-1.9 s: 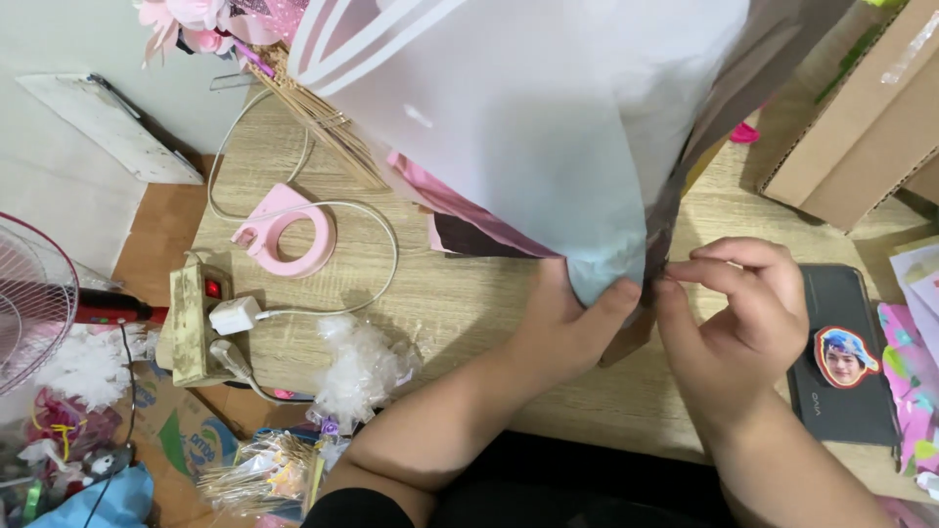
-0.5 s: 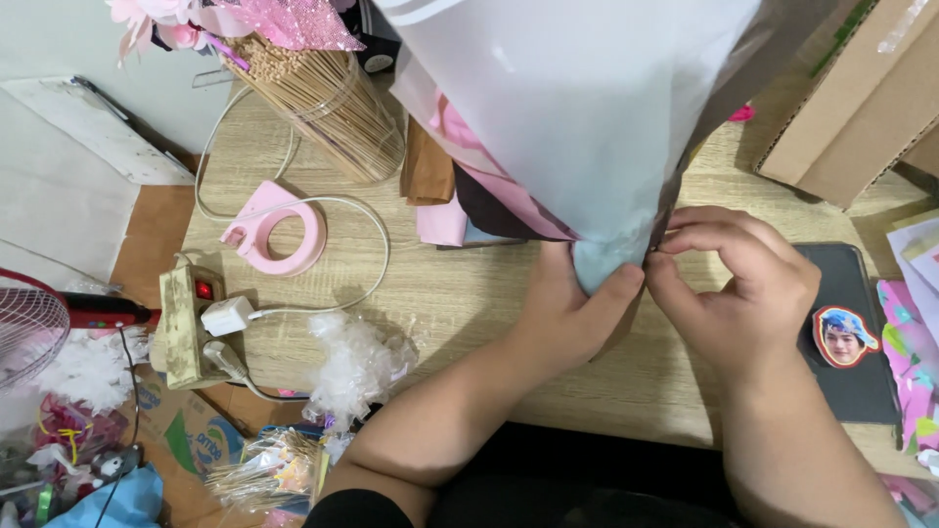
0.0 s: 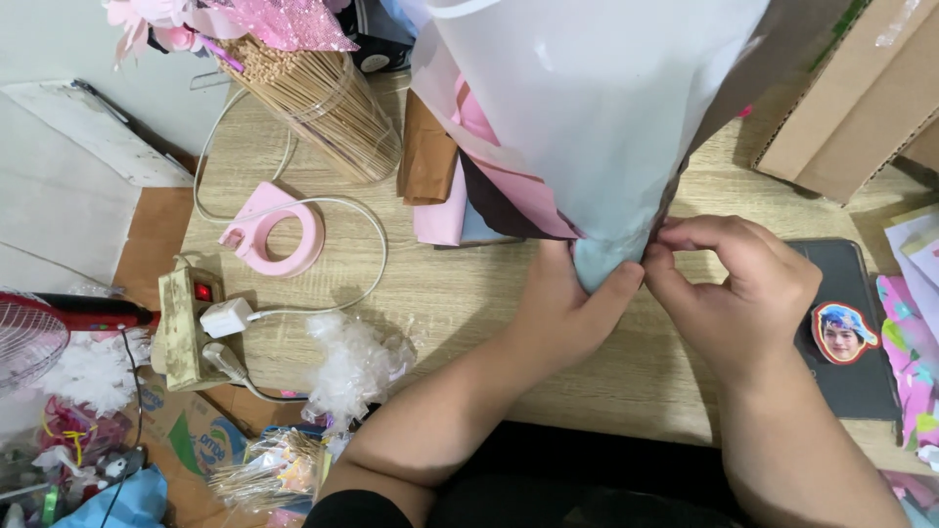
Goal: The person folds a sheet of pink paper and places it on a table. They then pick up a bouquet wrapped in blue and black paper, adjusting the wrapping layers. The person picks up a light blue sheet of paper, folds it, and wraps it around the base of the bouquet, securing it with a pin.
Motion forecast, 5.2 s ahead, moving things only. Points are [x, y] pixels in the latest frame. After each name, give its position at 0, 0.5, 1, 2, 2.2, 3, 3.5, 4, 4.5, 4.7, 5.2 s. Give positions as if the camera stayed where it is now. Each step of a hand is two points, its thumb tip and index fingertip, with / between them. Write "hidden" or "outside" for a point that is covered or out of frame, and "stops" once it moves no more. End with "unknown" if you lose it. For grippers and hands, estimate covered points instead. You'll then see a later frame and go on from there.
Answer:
bouquet wrapped in blue, pink and black paper: [602, 125] [602, 132] [598, 129] [582, 131] [594, 130] [607, 129] [611, 132] [613, 132] [595, 129] [588, 132] [598, 129]
left hand: [631, 261]/[617, 204] [651, 265]/[652, 214] [621, 263]/[591, 225] [615, 256]/[589, 218] [623, 266]/[593, 232] [634, 267]/[589, 202] [633, 267]/[588, 213] [632, 267]/[590, 214] [619, 250]/[592, 211] [620, 250]/[585, 212] [630, 254]/[585, 200]
right hand: [666, 228]/[668, 237] [662, 232]/[666, 242] [683, 232]/[673, 239] [633, 259]/[655, 235] [649, 244]/[672, 244] [664, 242]/[667, 245] [673, 239]/[668, 247] [674, 239]/[669, 245] [681, 238]/[670, 247] [647, 243]/[653, 242] [662, 238]/[654, 246]

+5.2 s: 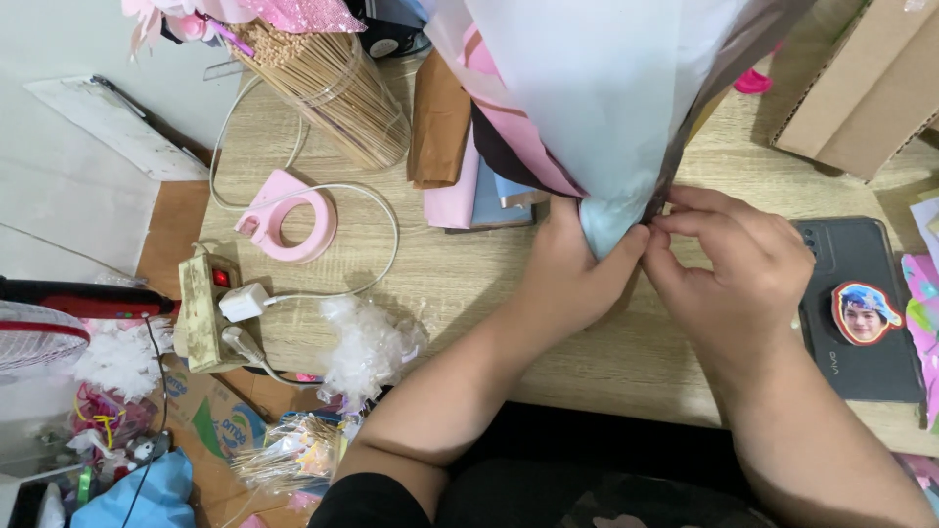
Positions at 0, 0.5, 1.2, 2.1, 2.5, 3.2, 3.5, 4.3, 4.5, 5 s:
bouquet wrapped in blue, pink and black paper: [605, 106] [615, 107] [601, 96] [659, 85] [661, 80] [631, 81] [625, 82] [652, 87] [654, 89] [661, 91]
left hand: [636, 232]/[592, 179] [638, 232]/[595, 196] [625, 222]/[594, 188] [638, 236]/[603, 173] [637, 239]/[605, 179] [635, 226]/[592, 185] [621, 216]/[603, 187] [639, 236]/[606, 176] stops
right hand: [669, 215]/[661, 223] [669, 221]/[670, 222] [672, 212]/[669, 213] [666, 215]/[672, 216] [673, 216]/[674, 214] [644, 228]/[660, 207] [653, 224]/[664, 210] [667, 225]/[678, 223] stops

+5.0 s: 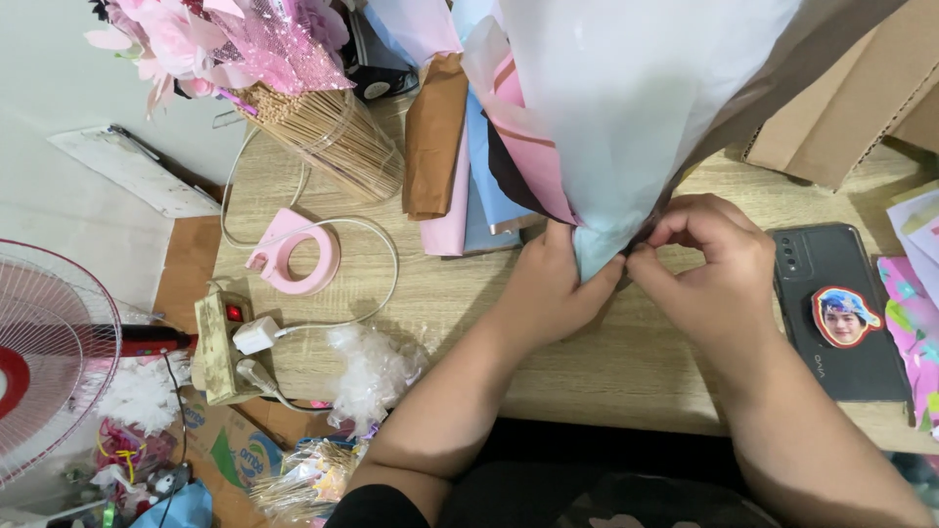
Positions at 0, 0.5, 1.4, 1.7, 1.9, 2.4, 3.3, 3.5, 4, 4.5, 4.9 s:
left hand: [616, 261]/[583, 197] [615, 259]/[585, 206] [619, 264]/[582, 196] [618, 263]/[584, 201] [618, 264]/[583, 199] [617, 263]/[580, 214] [616, 264]/[580, 218] [614, 265]/[579, 210] [616, 264]/[581, 215] [618, 261]/[580, 220] [619, 262]/[581, 225]

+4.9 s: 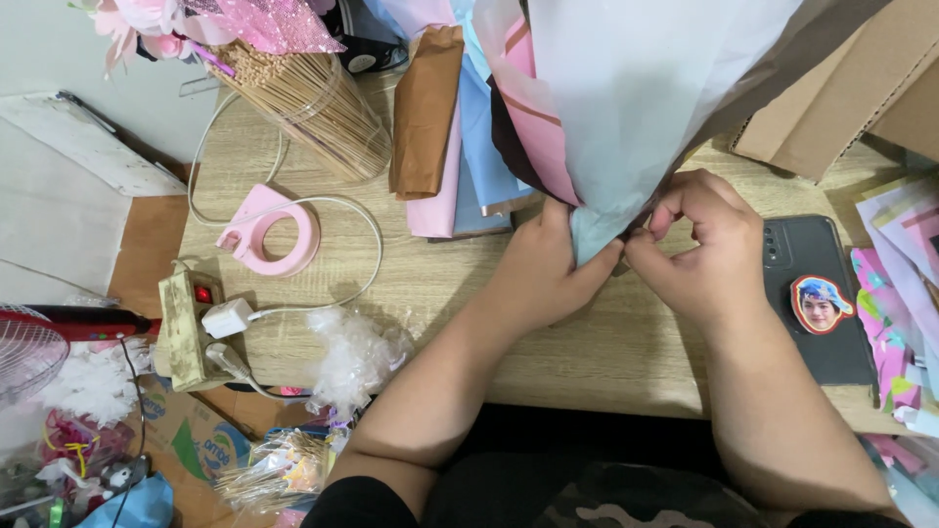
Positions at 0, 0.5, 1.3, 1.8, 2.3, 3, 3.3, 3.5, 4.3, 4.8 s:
bouquet wrapped in blue, pink and black paper: [624, 114] [621, 106] [561, 87] [552, 111] [510, 112] [507, 116] [529, 115] [529, 115] [523, 118] [524, 122]
left hand: [618, 245]/[579, 207] [616, 244]/[580, 198] [583, 218]/[555, 168] [584, 227]/[561, 164] [575, 216]/[534, 166] [579, 215]/[546, 192] [585, 220]/[549, 199] [578, 215]/[549, 178] [581, 220]/[553, 187] [578, 225]/[550, 194]
right hand: [646, 227]/[663, 233] [639, 231]/[659, 235] [616, 202]/[630, 201] [626, 212]/[640, 205] [595, 186]/[598, 185] [606, 196]/[599, 194] [627, 201]/[615, 203] [638, 199]/[628, 207] [602, 208]/[607, 204] [625, 205]/[616, 203]

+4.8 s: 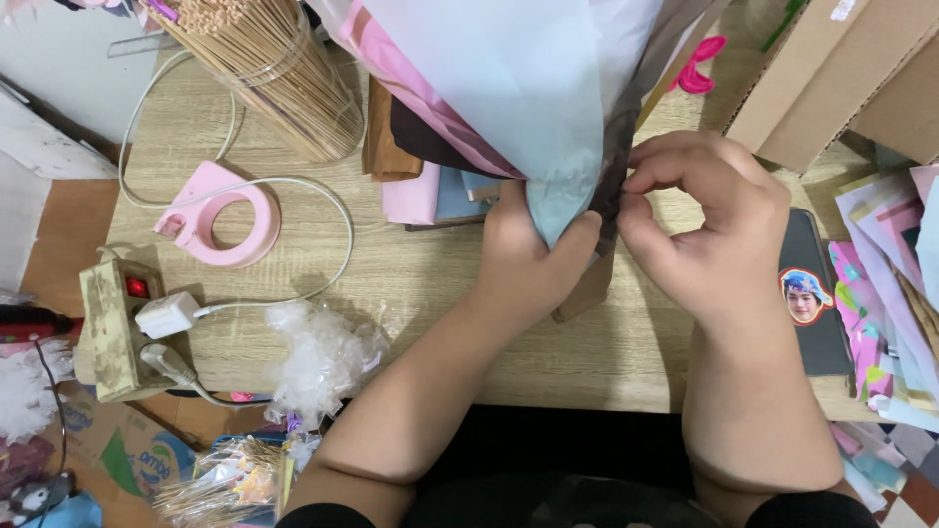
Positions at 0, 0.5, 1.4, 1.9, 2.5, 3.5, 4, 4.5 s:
bouquet wrapped in blue, pink and black paper: [531, 100] [516, 94] [520, 95] [513, 92] [517, 94] [557, 94] [584, 99] [592, 105]
left hand: [585, 215]/[552, 182] [591, 209]/[544, 181] [589, 208]/[542, 166] [572, 196]/[543, 166] [586, 207]/[545, 172] [573, 211]/[567, 153] [589, 209]/[580, 144] [604, 207]/[590, 142]
right hand: [641, 194]/[632, 192] [621, 189]/[619, 181] [635, 193]/[627, 196] [640, 177]/[634, 164] [632, 179]/[631, 188] [693, 149]/[688, 168] [675, 176]/[671, 193] [670, 183]/[670, 192]

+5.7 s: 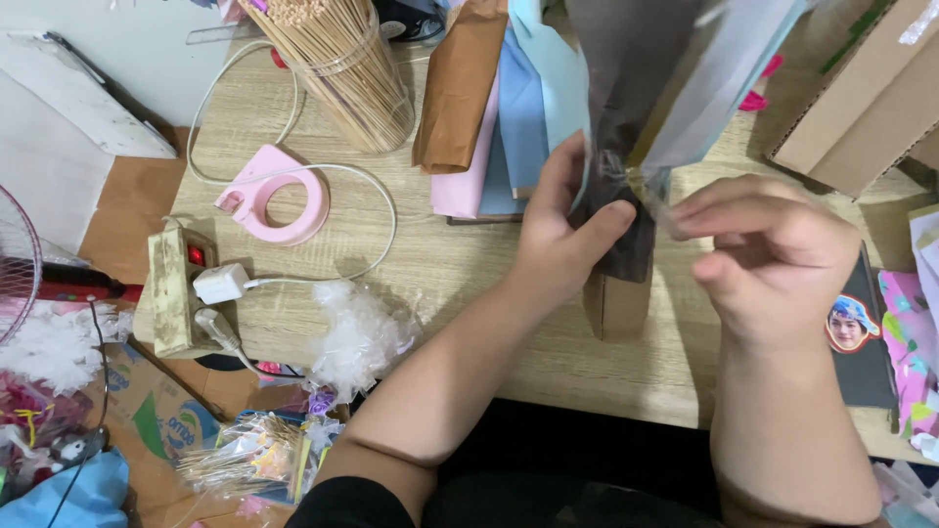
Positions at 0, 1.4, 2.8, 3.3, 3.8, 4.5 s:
bouquet wrapped in blue, pink and black paper: [653, 103] [639, 118] [573, 115] [563, 116] [591, 110] [573, 118]
left hand: [623, 203]/[603, 135] [638, 246]/[605, 190] [600, 199]/[605, 198] [580, 187]/[582, 183] [610, 189]/[615, 177] [593, 190]/[592, 191]
right hand: [692, 267]/[687, 227] [691, 244]/[736, 96] [629, 223]/[677, 109] [613, 224]/[667, 118] [629, 210]/[692, 108] [617, 222]/[680, 116]

